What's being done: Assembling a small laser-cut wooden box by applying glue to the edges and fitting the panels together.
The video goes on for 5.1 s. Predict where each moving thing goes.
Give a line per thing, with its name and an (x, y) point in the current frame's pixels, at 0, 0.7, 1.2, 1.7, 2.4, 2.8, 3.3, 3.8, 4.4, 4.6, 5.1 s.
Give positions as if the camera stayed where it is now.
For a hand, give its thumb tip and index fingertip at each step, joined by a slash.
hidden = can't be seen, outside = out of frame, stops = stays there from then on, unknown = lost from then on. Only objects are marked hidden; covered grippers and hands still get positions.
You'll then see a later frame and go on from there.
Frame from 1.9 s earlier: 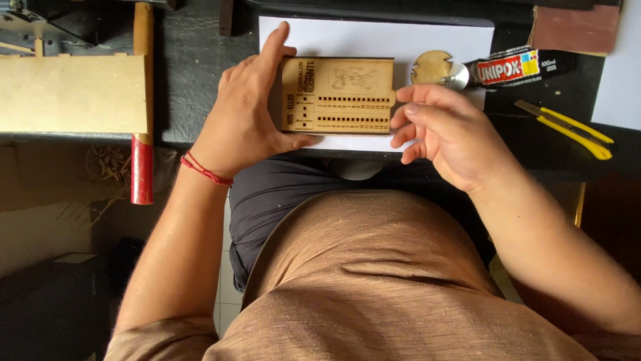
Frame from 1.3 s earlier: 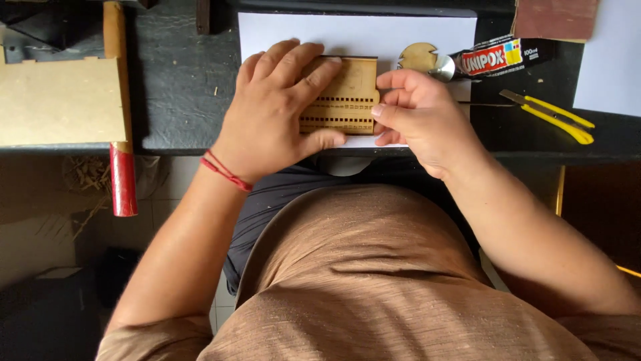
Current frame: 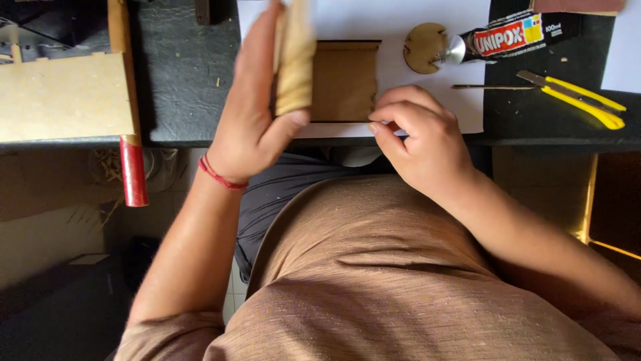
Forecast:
perforated hinged wooden box lid: (294, 58) (221, 55) stops
Unipox glue tube: (506, 38) (506, 38) (506, 38) (506, 38) (502, 41) (504, 32) (500, 32) (504, 34) (519, 32) stops
thin wooden glue applicator stick: (493, 87) (493, 87) (493, 87) (493, 87) (493, 87) (493, 87) (493, 87) (493, 87) (492, 87) (501, 87) (458, 65)
left hand: (304, 113)/(273, 19) (133, 165)/(131, 178) unknown
right hand: (376, 122)/(374, 118) (380, 126)/(377, 113) (445, 146)/(437, 139) (507, 161)/(493, 161) (496, 57)/(494, 17) (512, 38)/(492, 33) (517, 43)/(496, 41) (521, 57)/(495, 40) (498, 88)/(499, 92) (508, 87)/(509, 93) (462, 74)/(463, 77)

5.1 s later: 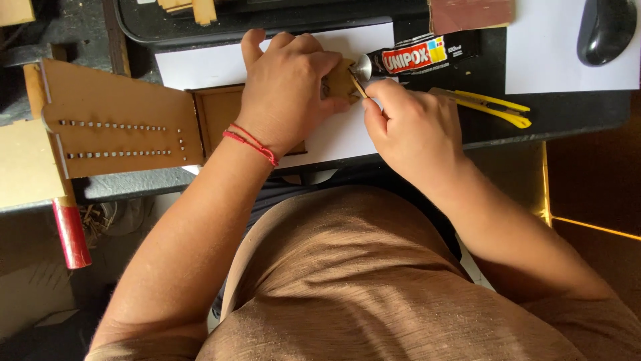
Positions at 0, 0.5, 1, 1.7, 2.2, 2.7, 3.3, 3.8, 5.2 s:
thin wooden glue applicator stick: (364, 93) (364, 97) (372, 109) (360, 108) (370, 117) (376, 112) (366, 113) (356, 114) (414, 152)
narrow tabbed wooden side panel: (203, 10) (203, 10) (203, 10) (203, 10) (203, 10) (203, 10) (203, 10) (203, 10) outside
left hand: (347, 104)/(335, 75) (348, 105)/(335, 73) (351, 63)/(355, 68) (367, 64)/(361, 63) (365, 62)/(359, 63) (366, 56)/(355, 60) (369, 53)/(365, 50) (341, 51)/(354, 60) (183, 32)/outside
right hand: (373, 99)/(374, 101) (373, 106)/(372, 102) (373, 108)/(373, 107) (373, 115)/(370, 119) (377, 125)/(376, 126) (371, 109)/(372, 105) (368, 106)/(363, 108) (371, 118)/(364, 119) (416, 160)/(409, 161)

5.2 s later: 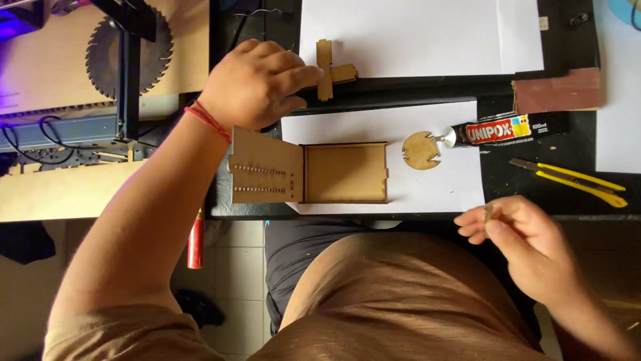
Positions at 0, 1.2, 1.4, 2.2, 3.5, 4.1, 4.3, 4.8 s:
thin wooden glue applicator stick: (488, 215) (474, 213) (482, 234) (424, 315) (432, 299) (445, 288) (438, 301) (437, 303)
narrow tabbed wooden side panel: (324, 69) (364, 218) (373, 251) (387, 292) (388, 321) (393, 320) stops
left hand: (302, 102)/(316, 71) (206, 238)/(222, 216) (328, 284)/(337, 278) (381, 285)/(381, 285) (383, 314)/(392, 315) (385, 315)/(393, 315) (385, 316)/(394, 312) (387, 314)/(395, 303)
right hand: (489, 222)/(481, 222) (478, 221)/(472, 221) (482, 241)/(475, 240) (427, 324)/(421, 322) (446, 292)/(448, 296) (460, 288)/(461, 292) (448, 295)/(453, 302) (450, 294)/(450, 298)

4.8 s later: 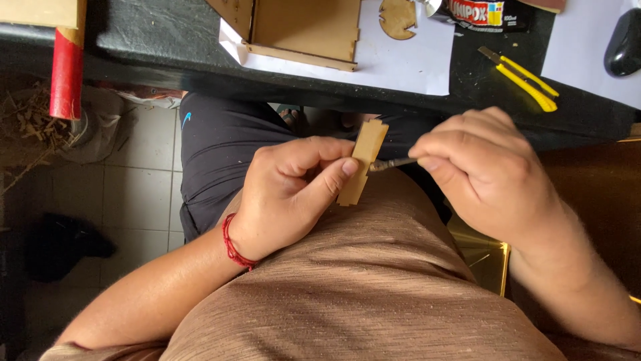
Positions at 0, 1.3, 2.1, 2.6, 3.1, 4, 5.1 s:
thin wooden glue applicator stick: (403, 161) (403, 191) (399, 199) (410, 176) (420, 140) (432, 133) (433, 107)
narrow tabbed wooden side panel: (362, 162) (365, 153) (370, 155) (373, 158) (378, 177) stops
left hand: (351, 164)/(359, 156) (359, 150)/(359, 161) (364, 152)/(360, 165) (366, 157)/(365, 165) (369, 172)/(371, 182) (368, 172)/(364, 191) (367, 178)/(368, 187)
right hand: (418, 152)/(418, 154) (422, 179)/(422, 190) (417, 184)/(416, 196) (427, 166)/(430, 176) (439, 122)/(435, 131) (443, 115)/(434, 136) (439, 84)/(441, 112)

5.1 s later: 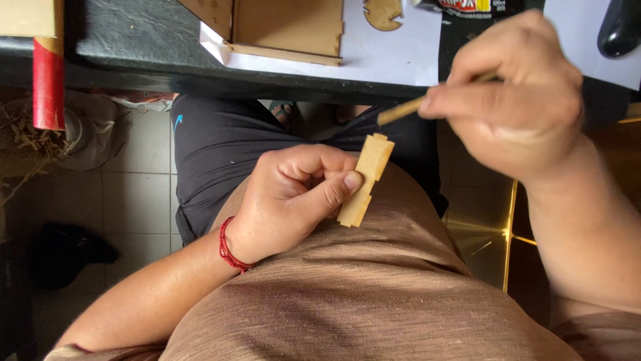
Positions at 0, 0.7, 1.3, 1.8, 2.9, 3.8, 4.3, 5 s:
thin wooden glue applicator stick: (421, 103) (393, 160) (391, 183) (389, 183) (387, 183) (381, 183) (378, 175) (387, 182)
narrow tabbed wooden side panel: (365, 180) (354, 150) (342, 137) (339, 137) (342, 140) (341, 139) (351, 144) (335, 126)
left hand: (356, 178)/(358, 186) (347, 150)/(344, 159) (335, 138)/(324, 146) (334, 141)/(322, 149) (335, 141)/(323, 151) (337, 146)/(324, 159) (345, 162)/(333, 161) (328, 130)/(314, 140)
right hand: (426, 80)/(428, 108) (405, 147)/(407, 150) (407, 170)/(401, 181) (409, 180)/(401, 182) (402, 177)/(398, 173) (401, 182)/(392, 181) (400, 178)/(391, 184) (402, 184)/(395, 180)

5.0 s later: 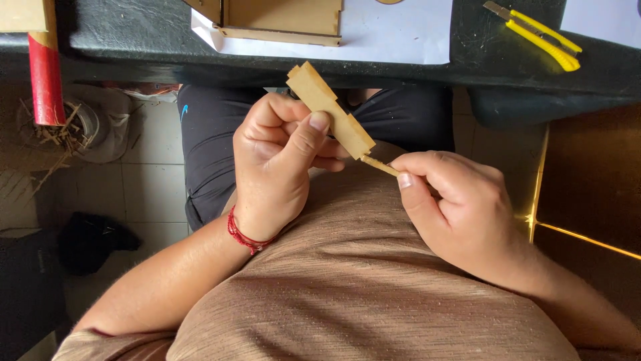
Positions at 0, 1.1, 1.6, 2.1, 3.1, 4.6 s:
thin wooden glue applicator stick: (389, 169) (402, 156) (383, 162) (386, 162) (395, 157) (395, 176)
narrow tabbed wooden side panel: (330, 111) (340, 115) (339, 119) (334, 118) (332, 117) (341, 131)
left hand: (322, 116)/(309, 126) (329, 116)/(318, 127) (329, 119)/(321, 129) (323, 117)/(318, 128) (323, 117)/(313, 129) (331, 131)/(324, 135)
right hand: (405, 172)/(397, 167) (414, 159)/(405, 156) (394, 164)/(391, 161) (401, 164)/(394, 156) (405, 157)/(404, 149) (402, 164)/(399, 164)

